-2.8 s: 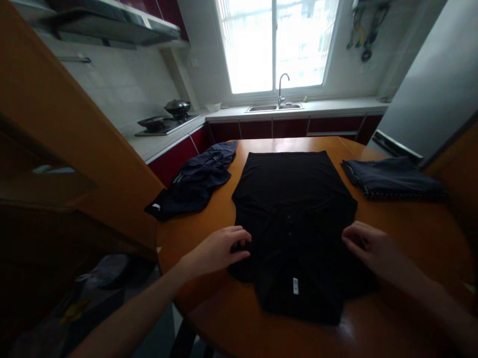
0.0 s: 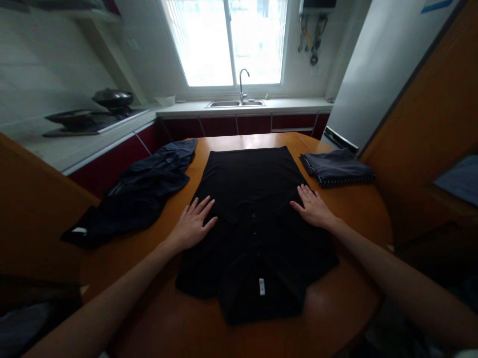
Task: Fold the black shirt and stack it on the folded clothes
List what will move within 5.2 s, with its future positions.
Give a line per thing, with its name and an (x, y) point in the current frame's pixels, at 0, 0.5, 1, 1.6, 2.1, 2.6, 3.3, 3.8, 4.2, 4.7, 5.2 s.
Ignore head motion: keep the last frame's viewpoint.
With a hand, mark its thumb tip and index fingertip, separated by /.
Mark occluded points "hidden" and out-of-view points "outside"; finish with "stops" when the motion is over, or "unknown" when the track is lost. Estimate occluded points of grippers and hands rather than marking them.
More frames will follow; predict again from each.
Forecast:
left hand: (217, 218)/(215, 201) (191, 202)/(194, 200) (195, 201)/(197, 199) (216, 212)/(210, 198) (226, 233)/(233, 215) (215, 295)/(227, 255) (233, 295)/(246, 264) (246, 266)/(244, 260) (239, 259)/(244, 260) (239, 265)/(239, 271) (234, 270)/(241, 263)
right hand: (291, 203)/(297, 188) (310, 189)/(311, 182) (306, 193)/(306, 183) (282, 219)/(280, 199) (282, 231)/(273, 210) (303, 286)/(284, 250) (299, 294)/(281, 275) (276, 264)/(273, 260) (279, 257)/(275, 260) (279, 261)/(281, 270) (285, 267)/(275, 264)

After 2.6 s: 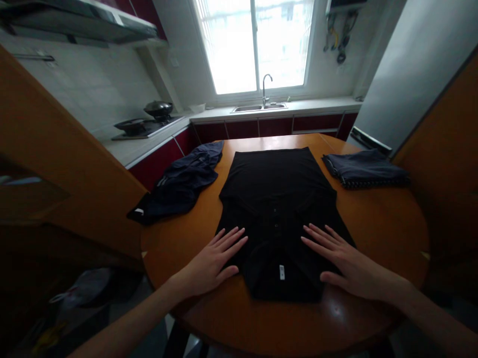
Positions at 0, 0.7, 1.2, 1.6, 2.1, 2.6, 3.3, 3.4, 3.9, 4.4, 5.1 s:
left hand: (239, 272)/(250, 240) (256, 272)/(267, 249) (266, 252)/(264, 247) (261, 245)/(265, 247) (260, 250)/(260, 256) (257, 253)/(262, 249) (250, 282)/(266, 265) (251, 273)/(263, 266) (258, 240)/(261, 233) (275, 268)/(285, 240) (274, 264)/(281, 237)
right hand: (320, 276)/(302, 241) (316, 281)/(299, 262) (294, 254)/(292, 250) (297, 248)/(293, 250) (297, 251)/(299, 260) (303, 255)/(294, 252) (316, 284)/(300, 269) (314, 273)/(303, 269) (307, 237)/(305, 234) (308, 234)/(306, 232) (314, 267)/(308, 238)

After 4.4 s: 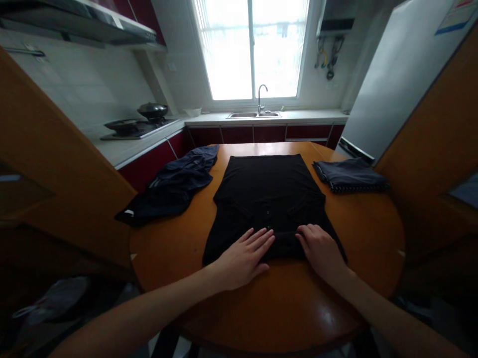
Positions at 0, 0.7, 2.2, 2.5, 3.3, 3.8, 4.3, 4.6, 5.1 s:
left hand: (267, 267)/(278, 239) (266, 263)/(273, 237) (263, 261)/(272, 232) (262, 261)/(273, 233) (268, 253)/(271, 231) (258, 231)/(261, 217) (270, 260)/(272, 230) (271, 264)/(271, 230) (270, 264)/(272, 231)
right hand: (299, 234)/(297, 233) (304, 266)/(299, 238) (271, 260)/(267, 229) (272, 260)/(267, 229) (276, 247)/(266, 228) (296, 230)/(282, 210) (279, 245)/(267, 224) (271, 258)/(266, 228) (274, 260)/(266, 228)

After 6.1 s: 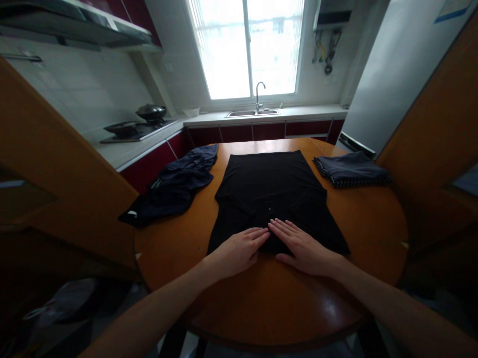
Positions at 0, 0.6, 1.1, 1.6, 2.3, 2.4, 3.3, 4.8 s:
black polo shirt: (271, 202) (270, 199) (271, 197) (269, 190) (269, 183) (269, 182) (266, 177) (267, 176)
left hand: (254, 252)/(272, 235) (255, 246)/(271, 232) (255, 233)/(260, 225) (252, 218)/(252, 218) (248, 204)/(250, 205) (248, 196)/(250, 196) (248, 181)/(247, 182) (240, 174)/(238, 174)
right hand: (280, 256)/(268, 226) (294, 245)/(277, 229) (294, 228)/(290, 225) (289, 214)/(289, 210) (290, 201)/(291, 201) (289, 193)/(291, 193) (278, 179)/(282, 179) (293, 171)/(295, 171)

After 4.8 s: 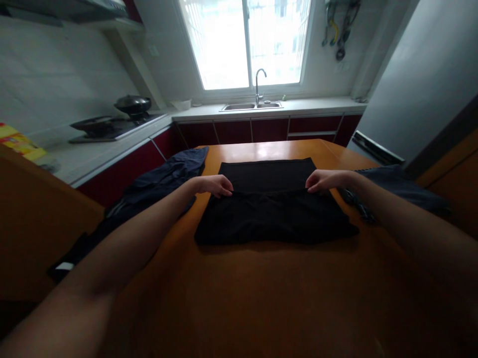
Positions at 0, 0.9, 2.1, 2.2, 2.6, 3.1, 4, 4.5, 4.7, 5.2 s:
black polo shirt: (270, 201) (270, 201) (270, 201) (270, 201) (270, 201) (269, 203) (267, 214) (272, 267) (271, 261) (274, 262)
left hand: (233, 198)/(231, 195) (238, 242)/(242, 217) (226, 247)/(226, 224) (254, 257)/(259, 228) (272, 252)/(274, 227) (267, 246)/(276, 231) (266, 261)/(275, 249) (239, 287)/(243, 265) (210, 245)/(206, 246) (210, 251)/(205, 250)
right hand: (307, 194)/(309, 192) (312, 230)/(308, 209) (331, 232)/(326, 217) (300, 245)/(293, 221) (271, 254)/(270, 225) (280, 247)/(275, 226) (326, 250)/(302, 228) (333, 287)/(317, 261) (326, 230)/(323, 231) (329, 230)/(328, 231)

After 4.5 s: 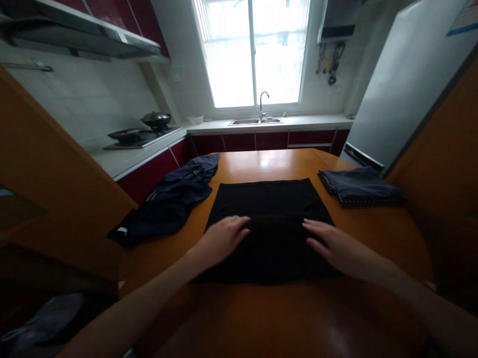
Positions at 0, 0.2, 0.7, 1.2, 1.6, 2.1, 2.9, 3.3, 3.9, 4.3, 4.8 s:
left hand: (246, 236)/(249, 227) (225, 217)/(221, 220) (225, 220)/(221, 221) (239, 223)/(240, 208) (251, 237)/(250, 216) (230, 215)/(229, 216) (267, 247)/(267, 224) (264, 255)/(266, 230) (188, 262)/(190, 263) (199, 280)/(195, 283) (209, 244)/(209, 239)
right hand: (310, 241)/(301, 228) (309, 208)/(308, 211) (312, 209)/(311, 211) (303, 213)/(301, 203) (280, 233)/(281, 215) (288, 226)/(293, 211) (296, 228)/(296, 211) (303, 241)/(298, 219) (361, 258)/(357, 260) (361, 271)/(363, 275) (342, 243)/(340, 242)

